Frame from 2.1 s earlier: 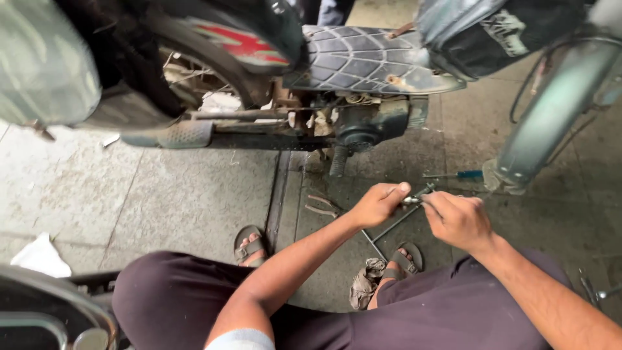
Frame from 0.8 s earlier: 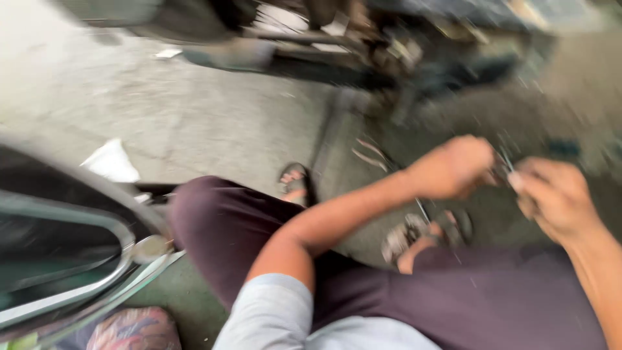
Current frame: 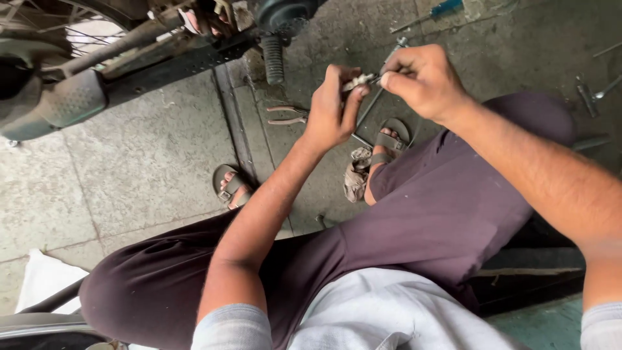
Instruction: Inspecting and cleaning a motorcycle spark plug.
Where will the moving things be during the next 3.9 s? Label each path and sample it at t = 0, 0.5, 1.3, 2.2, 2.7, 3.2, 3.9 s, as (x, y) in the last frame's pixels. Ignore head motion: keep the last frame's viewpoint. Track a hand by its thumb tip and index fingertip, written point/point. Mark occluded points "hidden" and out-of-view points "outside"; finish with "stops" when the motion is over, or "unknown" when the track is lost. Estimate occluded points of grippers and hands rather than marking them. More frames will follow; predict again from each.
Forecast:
spark plug: (360, 82) (355, 85) (335, 109) (318, 121) (317, 115) (316, 109) (252, 88)
thin metal pick tool: (391, 74) (396, 76) (377, 103) (357, 113) (355, 125) (345, 116) (383, 115)
left hand: (364, 88)/(353, 77) (348, 72)/(354, 80) (317, 83)/(324, 111) (299, 86)/(309, 108) (298, 90)/(304, 118) (294, 89)/(307, 109) (240, 82)/(252, 92)
right hand: (387, 79)/(389, 84) (389, 72)/(396, 66) (373, 102)/(374, 98) (352, 110)/(354, 105) (344, 125)/(342, 119) (344, 117)/(341, 109) (375, 118)/(373, 104)

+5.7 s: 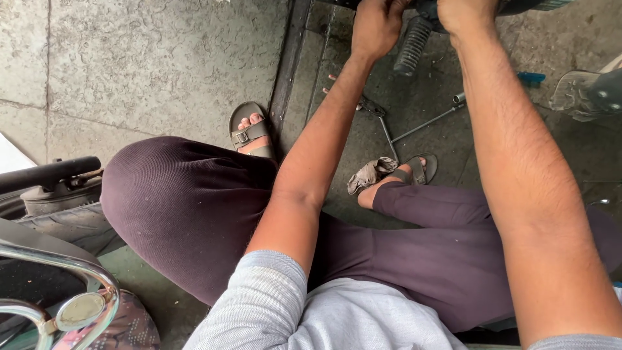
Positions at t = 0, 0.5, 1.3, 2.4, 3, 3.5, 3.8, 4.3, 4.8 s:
spark plug: hidden hidden hidden (532, 62) (519, 66) (512, 59) (515, 63) (513, 63) (508, 85)
thin metal pick tool: hidden hidden hidden (573, 63) (562, 67) (554, 63) (552, 63) (538, 67) (533, 85)
left hand: outside outside/(402, 2) outside (527, 50)/(528, 57) (520, 52)/(509, 69) (522, 72)/(511, 55) (511, 60)/(500, 62) (519, 70)/(511, 56) (510, 92)/(503, 75)

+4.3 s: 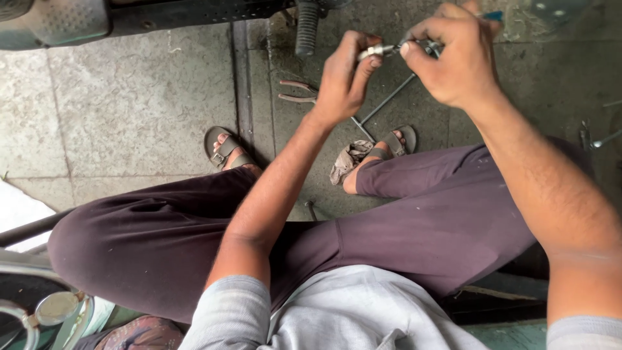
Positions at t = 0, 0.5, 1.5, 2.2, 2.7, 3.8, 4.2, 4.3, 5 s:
spark plug: (376, 52) (387, 70) (387, 72) (383, 71) (394, 68) (391, 79) (387, 78) (387, 66) (387, 68)
thin metal pick tool: (409, 44) (417, 60) (405, 64) (400, 63) (411, 61) (420, 65) (420, 68) (406, 59) (401, 59)
left hand: (381, 57)/(375, 45) (390, 77)/(381, 62) (374, 69)/(377, 88) (374, 67)/(382, 86) (386, 70)/(384, 75) (397, 84)/(387, 74) (392, 83)/(383, 67) (385, 75)/(382, 73) (378, 70)/(378, 81)
right hand: (412, 57)/(412, 52) (414, 63)/(418, 57) (411, 69)/(408, 63) (414, 69)/(408, 64) (414, 68)/(412, 62) (416, 71)/(415, 65) (411, 76)/(413, 71) (411, 70)/(411, 66) (407, 63)/(407, 61)

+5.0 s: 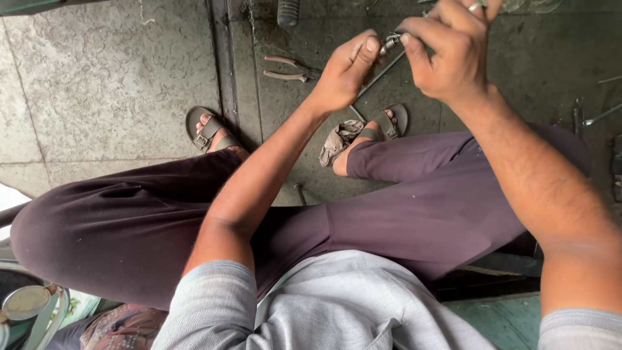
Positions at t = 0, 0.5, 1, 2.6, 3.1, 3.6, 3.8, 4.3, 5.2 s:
spark plug: (388, 45) (383, 53) (395, 44) (387, 32) (334, 46) hidden hidden hidden hidden
thin metal pick tool: (403, 35) (418, 45) (416, 39) hidden hidden hidden hidden hidden hidden
dirty beige rag: (340, 141) (340, 141) (340, 141) (340, 141) (340, 141) (349, 143) (339, 133) (416, 52) (368, 151)
left hand: (377, 47)/(377, 60) (389, 66)/(380, 43) (391, 53)/(386, 44) (389, 36)/(382, 36) (347, 47)/(338, 53) (325, 90)/(318, 76) (336, 74)/(326, 61) (350, 56)/(341, 69) (371, 98)/(378, 94)
right hand: (410, 39)/(409, 37) (412, 51)/(414, 52) (417, 40)/(421, 38) unknown

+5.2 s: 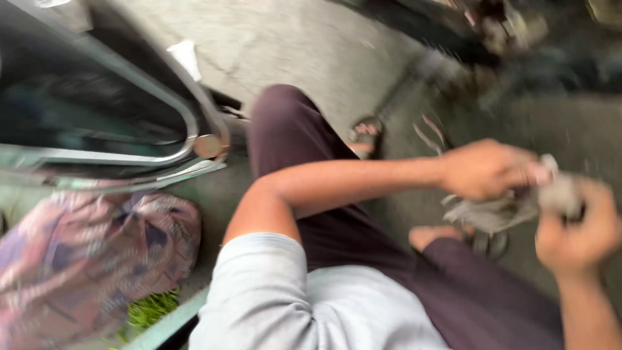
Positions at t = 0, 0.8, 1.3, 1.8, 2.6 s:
spark plug: hidden (517, 162) (580, 186) (586, 200) (592, 213)
dirty beige rag: (520, 202) (508, 211) (490, 215) (435, 165) (551, 211)
left hand: (540, 175)/(538, 181) (521, 173)/(516, 160) (563, 178)/(554, 195) (415, 208)/(429, 184) (542, 199)/(559, 202)
right hand: (557, 202)/(570, 194) (572, 211)/(555, 208) (581, 187)/(582, 171) outside (620, 203)/(594, 198)

